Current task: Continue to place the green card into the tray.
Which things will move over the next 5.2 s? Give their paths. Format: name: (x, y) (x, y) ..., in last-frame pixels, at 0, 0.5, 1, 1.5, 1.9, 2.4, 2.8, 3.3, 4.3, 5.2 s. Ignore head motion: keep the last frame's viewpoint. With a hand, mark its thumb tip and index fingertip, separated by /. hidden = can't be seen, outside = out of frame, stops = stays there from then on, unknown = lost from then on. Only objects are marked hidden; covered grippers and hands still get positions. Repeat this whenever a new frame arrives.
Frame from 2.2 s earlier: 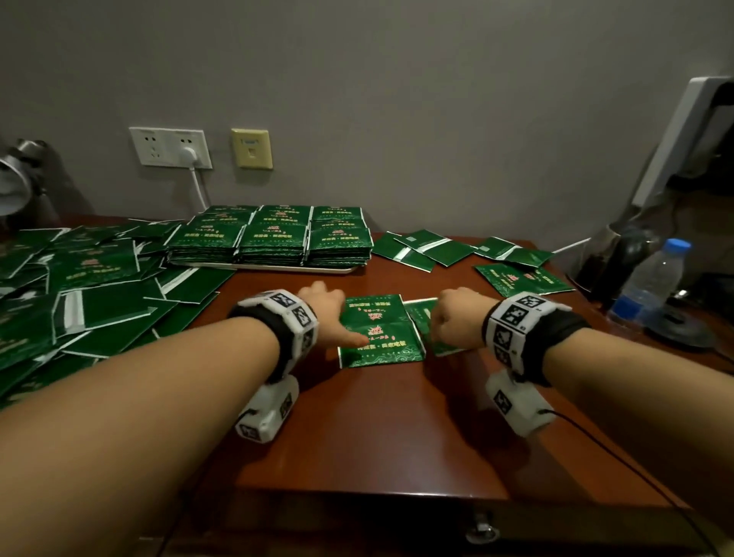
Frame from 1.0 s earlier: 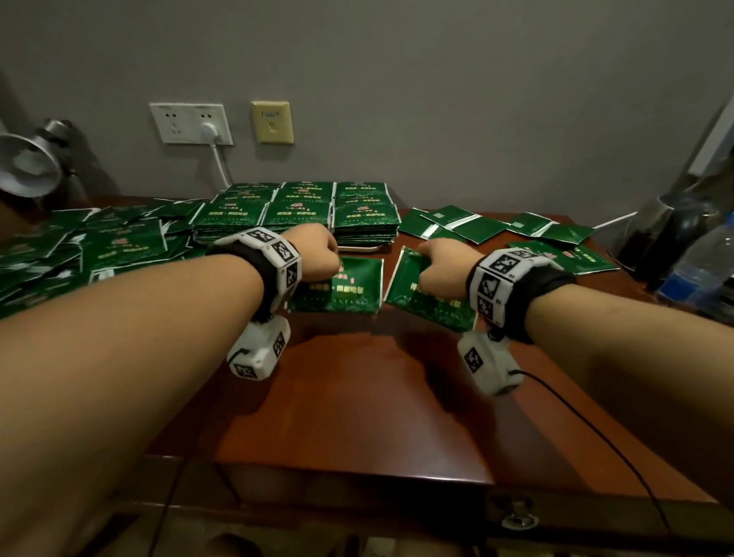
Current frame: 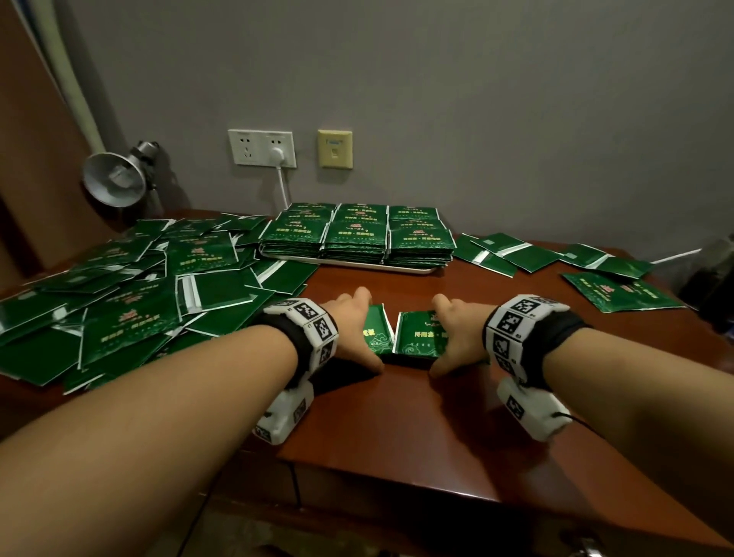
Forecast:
green card packet with gold print: (367, 330) (357, 250) (318, 197) (315, 206) (314, 204) (314, 204) hidden hidden hidden hidden
green card packet with gold print: (427, 334) (424, 254) (417, 214) (409, 217) (414, 213) (414, 213) (414, 213) (414, 213) hidden hidden
green card packet with white seam: (483, 256) (483, 256) (483, 256) (483, 256) (483, 256) (483, 256) (483, 256) (478, 246) (428, 326) (418, 375)
green card packet with white seam: (517, 251) (517, 251) (517, 251) (517, 251) (517, 251) (517, 251) (517, 251) (517, 251) (517, 251) (420, 313)
green card packet with white seam: (604, 261) (604, 261) (604, 261) (604, 261) (604, 261) (604, 261) (604, 261) (598, 255) (544, 327) hidden
left hand: (383, 369)/(366, 308) (359, 284)/(356, 234) (316, 217)/(325, 191) (310, 226)/(322, 203) (310, 208)/(329, 184) (427, 291)/(432, 275) (500, 297)/(499, 281) (524, 285)/(512, 268) (461, 380)/(466, 363) (390, 359)/(402, 354)
right hand: (426, 375)/(435, 318) (417, 282)/(430, 236) (415, 229)/(420, 199) (410, 231)/(409, 206) (410, 227)/(410, 203) (467, 285)/(475, 255) (561, 300)/(578, 273) (560, 284)/(582, 264) (525, 366)/(533, 331) (459, 317)/(463, 322)

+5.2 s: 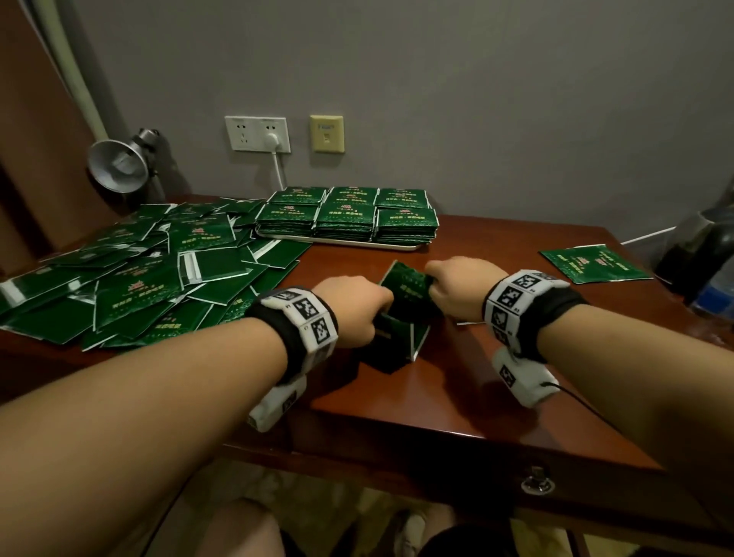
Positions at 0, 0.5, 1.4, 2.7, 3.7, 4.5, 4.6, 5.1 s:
green card packet with white seam: (396, 335) (360, 370) (353, 334) (339, 298) (357, 188) (360, 181) (360, 181) hidden
green card packet with white seam: (408, 289) (404, 313) (421, 356) (400, 325) (404, 207) (416, 206) stops
green card packet with white seam: hidden hidden hidden (461, 284) (461, 284) (461, 284) (461, 284) (484, 288)
left hand: (368, 319)/(380, 315) (365, 327)/(328, 323) (366, 357)/(340, 316) (339, 337)/(330, 286) (353, 210)/(360, 180) (419, 210)/(421, 210) (439, 238)/(439, 239) (497, 321)/(484, 300)
right hand: (432, 283)/(436, 288) (399, 315)/(414, 285) (399, 321)/(440, 317) (402, 357)/(407, 310) (401, 223)/(399, 186) (428, 232)/(436, 196) (453, 241)/(461, 204) (550, 291)/(582, 256)

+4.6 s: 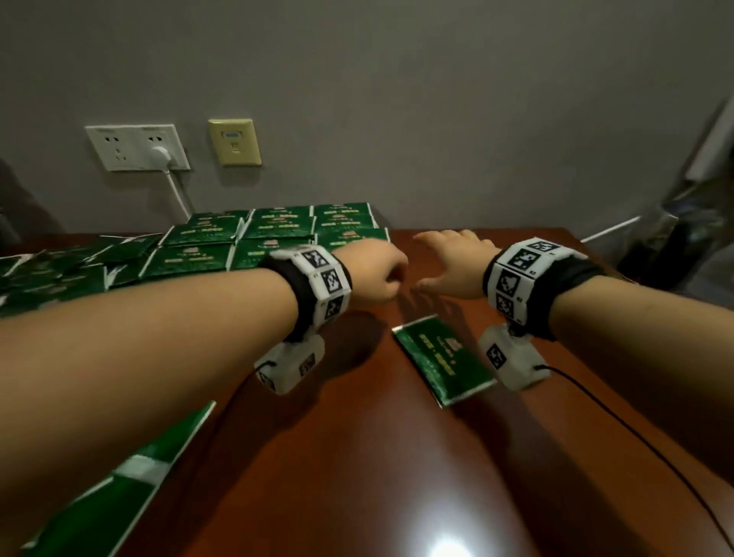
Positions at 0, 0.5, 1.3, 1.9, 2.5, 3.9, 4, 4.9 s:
green card packet with white seam: (443, 359) (464, 357) (391, 397) (327, 433) (311, 419) (293, 450) (291, 467) (317, 482)
green card packet with gold print: hidden (589, 284) (493, 386) (430, 395) (421, 394) (391, 415) (388, 416) (379, 409)
left hand: (396, 284)/(396, 283) (484, 391)/(461, 357) (392, 398)/(403, 399) (316, 448)/(327, 423) (313, 447)/(301, 371) (318, 440)/(273, 386) (302, 413)/(250, 387) (317, 522)/(306, 430)
right hand: (413, 283)/(417, 231) (531, 325)/(560, 276) (480, 397)/(471, 386) (407, 414)/(434, 326) (387, 421)/(426, 326) (360, 448)/(398, 360) (357, 451)/(396, 361) (366, 446)/(383, 373)

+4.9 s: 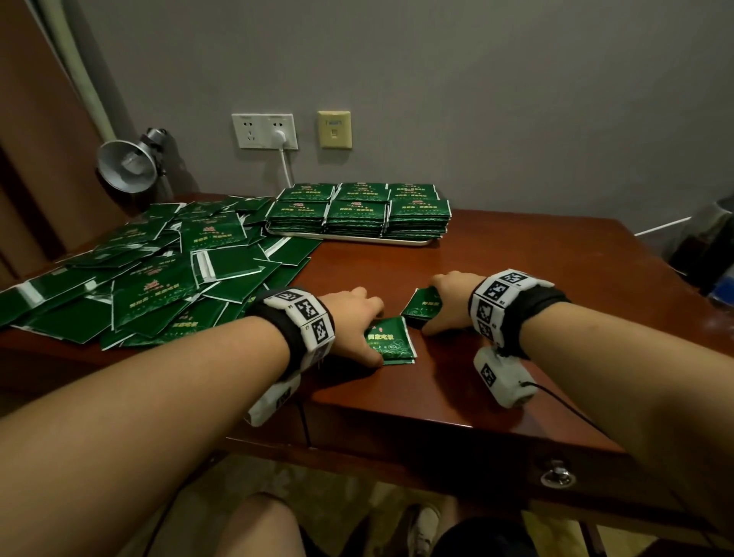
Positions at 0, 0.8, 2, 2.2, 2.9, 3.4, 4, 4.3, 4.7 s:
green card packet with white seam: (384, 341) (366, 274) (364, 201) (364, 201) hidden hidden hidden hidden hidden
green card packet with gold print: (430, 306) (422, 271) (409, 191) stops
green card packet with white stripe: hidden hidden (265, 363) (265, 363) (289, 335) (361, 326) (348, 334) (344, 334) (339, 333)
green card packet with gold print: hidden hidden hidden hidden (255, 283) (255, 283) (321, 271) (330, 269) (329, 267)
left hand: (382, 364)/(377, 317) (356, 308)/(364, 252) (356, 219)/(375, 177) (345, 227)/(361, 189) (264, 342)/(262, 315) (338, 337)/(335, 315) (340, 323)/(330, 301) (326, 307)/(326, 301) (301, 255)/(294, 237)
right hand: (418, 333)/(434, 294) (417, 298)/(427, 256) (404, 195)/(404, 169) (390, 213)/(388, 186) (288, 337)/(281, 315) (364, 336)/(350, 309) (356, 340)/(359, 303) stops

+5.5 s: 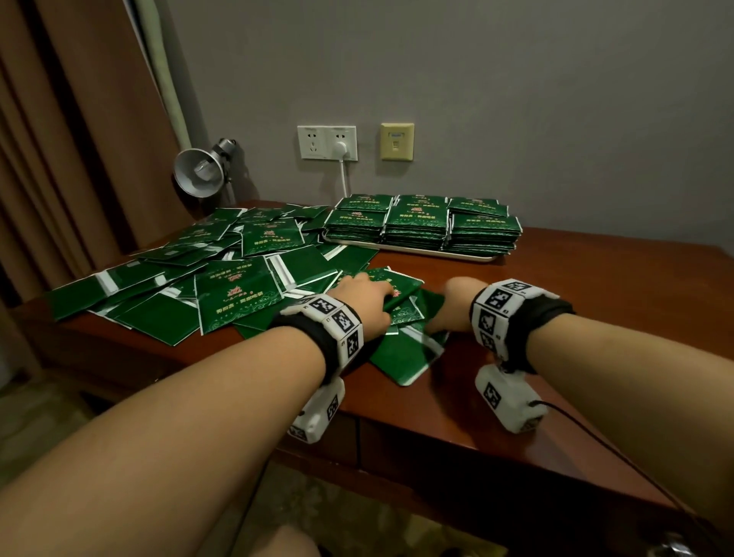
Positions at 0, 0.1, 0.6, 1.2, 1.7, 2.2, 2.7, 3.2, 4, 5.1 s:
green card packet with white stripe: (411, 342) (440, 322) (436, 326) (459, 317) (478, 335) (474, 317) (480, 229) (484, 173) (475, 195) hidden
green card packet with gold print: (388, 289) (385, 287) (390, 292) (414, 310) (430, 321) (429, 318) (425, 233) (428, 172) (427, 195) hidden
green card packet with white seam: hidden hidden hidden hidden hidden hidden (345, 326) hidden hidden (375, 326)
left hand: (385, 314)/(394, 290) (382, 314)/(389, 289) (383, 319)/(368, 292) (380, 322)/(398, 297) (394, 354)/(434, 289) (410, 333)/(421, 295) (421, 263)/(418, 215) (421, 191)/(420, 163) (423, 188)/(431, 163) (358, 357)/(373, 311)
right hand: (428, 328)/(448, 322) (458, 302)/(461, 299) (430, 356)/(448, 316) (438, 345)/(464, 302) (457, 341)/(465, 314) (490, 344)/(484, 305) (493, 251)/(489, 220) (494, 188)/(486, 170) (473, 193)/(464, 179) (387, 339)/(386, 310)

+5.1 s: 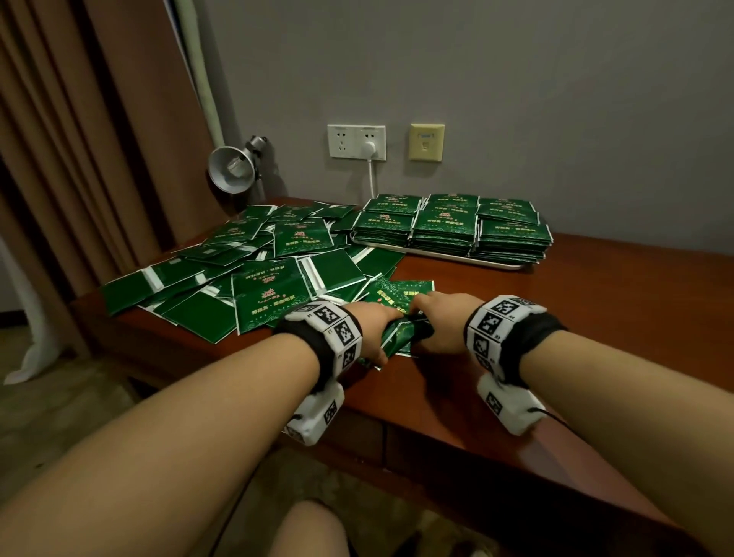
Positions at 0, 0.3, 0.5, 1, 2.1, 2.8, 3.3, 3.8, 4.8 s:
green card packet with white seam: (401, 333) (396, 333) (405, 331) (498, 367) (454, 343) (431, 333) (443, 329) (453, 342) (459, 320)
green card packet with gold print: (388, 296) (388, 296) (388, 296) (431, 325) (404, 292) (394, 294) (382, 290) (399, 311) (403, 284)
left hand: (385, 363)/(400, 318) (388, 362)/(398, 312) (387, 340)/(402, 310) (393, 290)/(424, 294) (404, 278)/(393, 272) (378, 283)/(386, 276) (364, 277)/(368, 275) (389, 304)/(388, 283) (397, 320)/(395, 259)
right hand: (413, 346)/(413, 317) (420, 327)/(421, 317) (436, 314)/(428, 311) (511, 339)/(521, 330) (490, 329)/(514, 331) (448, 324)/(445, 309) (423, 321)/(446, 317) (478, 339)/(500, 332) (466, 353)/(472, 306)

